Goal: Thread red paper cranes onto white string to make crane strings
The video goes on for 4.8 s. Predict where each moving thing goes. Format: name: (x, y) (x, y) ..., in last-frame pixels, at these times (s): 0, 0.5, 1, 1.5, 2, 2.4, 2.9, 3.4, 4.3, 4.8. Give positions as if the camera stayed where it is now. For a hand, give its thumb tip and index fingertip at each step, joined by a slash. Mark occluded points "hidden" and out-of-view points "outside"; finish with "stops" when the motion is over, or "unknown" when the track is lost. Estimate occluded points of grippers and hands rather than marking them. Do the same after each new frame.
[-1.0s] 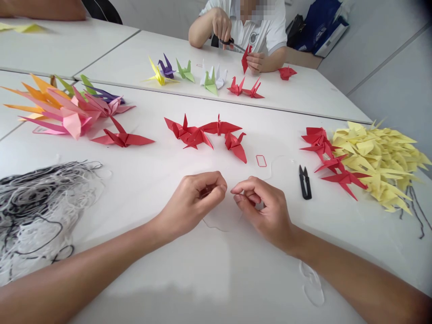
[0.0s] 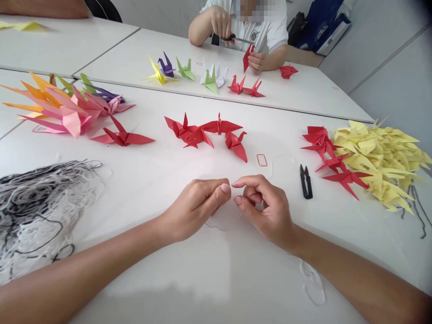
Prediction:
white string: (216, 227) (217, 227) (217, 227) (217, 227) (217, 227) (218, 226) (216, 224) (217, 218) (238, 197) (238, 196)
sewing needle: hidden hidden hidden hidden (242, 191) (238, 189) (232, 187) (231, 186) (245, 177) (243, 177)
left hand: (231, 185)/(215, 211) (232, 190)/(218, 214) (229, 193)/(230, 202) (236, 196)/(233, 202) (231, 195)/(230, 202) (230, 196)/(230, 203) (225, 189)/(225, 193) (224, 187)/(225, 191) (247, 276)/(254, 265) unknown
right hand: (238, 198)/(235, 190) (239, 198)/(238, 205) (242, 196)/(241, 201) (240, 194)/(240, 201) (238, 195)/(239, 197) (240, 192)/(243, 197) (233, 194)/(236, 199) (231, 200)/(236, 200) (240, 186)/(243, 188) (240, 186)/(242, 188)

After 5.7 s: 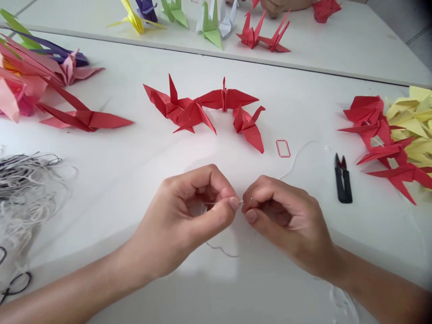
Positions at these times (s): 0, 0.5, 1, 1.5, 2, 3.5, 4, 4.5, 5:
left hand: (236, 198)/(229, 215) (236, 196)/(230, 214) (234, 198)/(232, 213) (225, 191)/(222, 207) (230, 198)/(231, 212) (233, 195)/(231, 209) (233, 196)/(231, 209) (232, 194)/(232, 209) (235, 190)/(232, 207)
right hand: (246, 213)/(254, 222) (242, 219)/(248, 222) (241, 221)/(250, 223) stops

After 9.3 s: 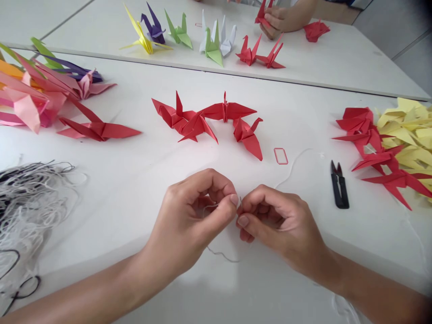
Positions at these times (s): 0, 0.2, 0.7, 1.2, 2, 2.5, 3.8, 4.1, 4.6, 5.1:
left hand: (234, 195)/(233, 208) (235, 198)/(235, 209) (242, 206)/(245, 219) (239, 204)/(243, 219) (236, 198)/(240, 211) (236, 198)/(238, 212) (235, 199)/(239, 212) stops
right hand: (238, 220)/(247, 224) (251, 207)/(252, 211) (257, 209)/(256, 216) (257, 208)/(253, 209) (247, 213)/(248, 217) (246, 214)/(248, 218) (245, 213)/(248, 219) stops

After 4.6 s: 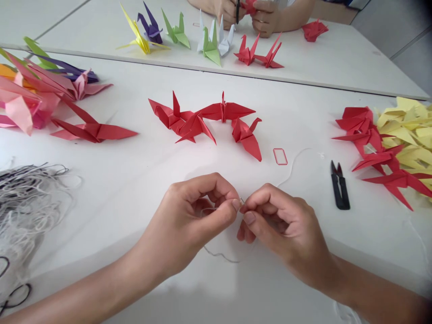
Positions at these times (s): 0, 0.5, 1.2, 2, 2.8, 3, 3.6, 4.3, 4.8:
sewing needle: (242, 202) (242, 203) (242, 204) (241, 205) (249, 198) (262, 206) hidden hidden hidden
left hand: (232, 204)/(237, 218) (233, 204)/(237, 218) (232, 203)/(236, 217) (232, 204)/(236, 218) (236, 202)/(239, 216) (242, 206)/(242, 220) (243, 211)/(243, 230) (234, 208)/(237, 223) (236, 211)/(241, 222)
right hand: (245, 217)/(250, 225) (244, 217)/(250, 224) (245, 218)/(250, 225) (244, 217)/(250, 226) (253, 208)/(252, 217) (260, 210)/(256, 208) (256, 216)/(254, 229) (251, 214)/(253, 217) (251, 215)/(252, 224)

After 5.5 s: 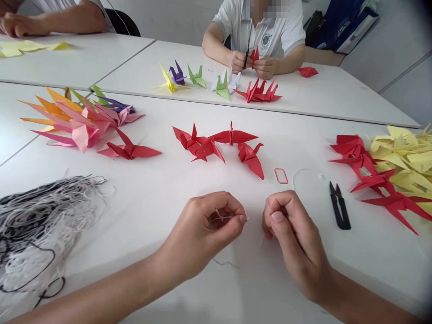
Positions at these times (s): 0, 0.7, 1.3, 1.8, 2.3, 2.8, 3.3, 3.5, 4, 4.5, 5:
white string: (227, 263) (297, 196) (301, 206) (302, 197) (303, 201) (303, 198) (214, 274) (215, 273) stops
left hand: (239, 219)/(242, 228) (233, 229)/(241, 235) (236, 230)/(240, 236) (241, 226)/(240, 236) (236, 214)/(235, 224) (237, 213)/(237, 222) (239, 212)/(237, 223) (237, 213)/(238, 223) (239, 215)/(239, 225) (237, 215)/(239, 223) (233, 215)/(236, 225)
right hand: (272, 215)/(270, 224) (261, 236)/(256, 242) (250, 223)/(251, 233) (249, 220)/(249, 228) (250, 221)/(250, 229) (251, 221)/(250, 227) (248, 224)/(248, 228) (248, 226)/(249, 232) (249, 227)/(250, 234) (252, 226)/(252, 234) (256, 223)/(255, 234)

